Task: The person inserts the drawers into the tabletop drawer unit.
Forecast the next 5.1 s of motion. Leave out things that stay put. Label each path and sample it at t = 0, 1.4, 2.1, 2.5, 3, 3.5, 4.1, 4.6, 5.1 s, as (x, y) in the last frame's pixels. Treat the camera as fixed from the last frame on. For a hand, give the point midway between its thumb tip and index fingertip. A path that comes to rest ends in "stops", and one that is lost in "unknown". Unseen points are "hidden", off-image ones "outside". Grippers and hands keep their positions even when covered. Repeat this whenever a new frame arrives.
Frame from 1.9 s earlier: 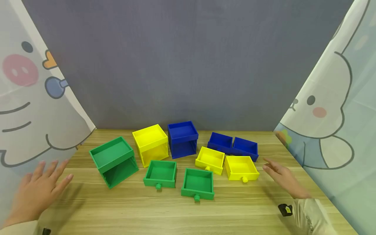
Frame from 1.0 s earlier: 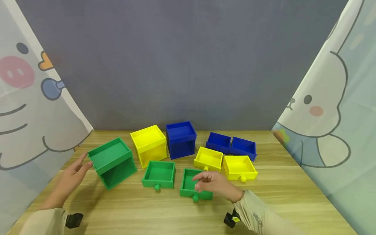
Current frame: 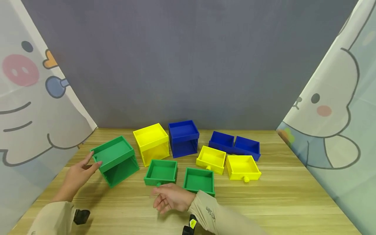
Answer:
green drawer with knob: (162, 173) (162, 173) (159, 176) (151, 182) (145, 182) (137, 183) (132, 183) (130, 184) (130, 181)
right hand: (148, 198) (155, 190) (155, 192) (153, 197) (148, 198) (139, 198) (134, 201) (132, 202) (132, 198)

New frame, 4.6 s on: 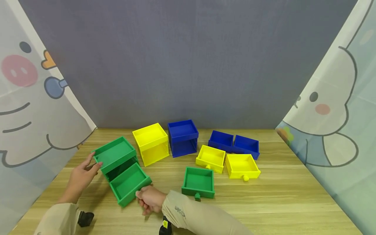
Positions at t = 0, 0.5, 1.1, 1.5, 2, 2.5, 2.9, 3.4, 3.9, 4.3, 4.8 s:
green drawer with knob: (130, 184) (130, 181) (130, 181) (129, 182) (129, 180) (130, 180) (128, 179) (127, 177) (126, 177) (126, 175) (124, 174)
right hand: (132, 202) (132, 198) (132, 198) (131, 200) (131, 196) (133, 197) (129, 195) (128, 192) (128, 190) (127, 189) (125, 186)

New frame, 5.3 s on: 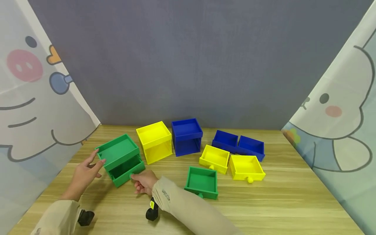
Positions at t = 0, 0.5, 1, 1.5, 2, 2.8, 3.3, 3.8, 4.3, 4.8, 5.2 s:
right hand: (126, 183) (126, 183) (125, 182) (125, 182) (130, 192) (171, 206) (185, 215) (196, 210) (200, 207) (199, 203) (200, 203)

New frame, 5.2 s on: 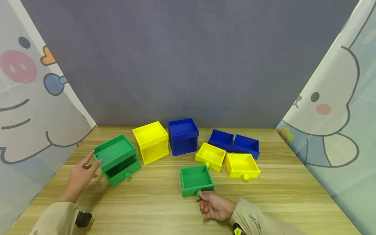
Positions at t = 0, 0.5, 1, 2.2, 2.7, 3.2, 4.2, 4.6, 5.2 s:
green drawer with knob: (197, 180) (190, 184) (184, 182) (158, 176) (141, 175) (131, 177) (130, 175) (128, 176) (126, 177)
right hand: (197, 200) (193, 203) (190, 196) (164, 192) (147, 190) (136, 194) (132, 192) (130, 192) (128, 195)

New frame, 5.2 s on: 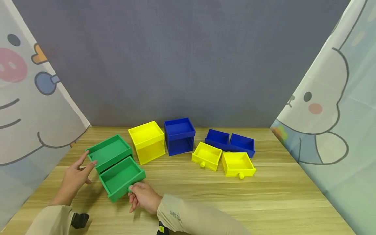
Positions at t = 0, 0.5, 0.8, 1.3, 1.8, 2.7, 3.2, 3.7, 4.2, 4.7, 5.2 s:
green drawer with knob: (122, 178) (122, 177) (123, 176) (122, 176) (124, 175) (122, 175) (122, 174) (122, 174) (121, 171) stops
right hand: (124, 196) (124, 193) (124, 192) (125, 190) (122, 191) (122, 190) (123, 187) (123, 185) (121, 180) stops

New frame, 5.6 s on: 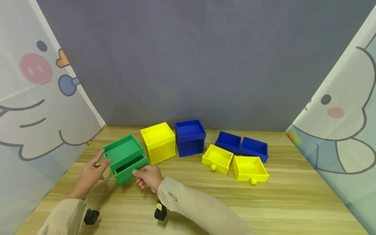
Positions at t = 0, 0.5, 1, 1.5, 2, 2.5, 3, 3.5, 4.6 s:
left hand: (100, 155) (100, 155) (100, 155) (100, 155) (100, 155) (100, 155) (101, 156) (117, 143) (143, 141)
right hand: (129, 177) (130, 176) (129, 175) (129, 174) (128, 173) (128, 173) (159, 180) (202, 179) (211, 179)

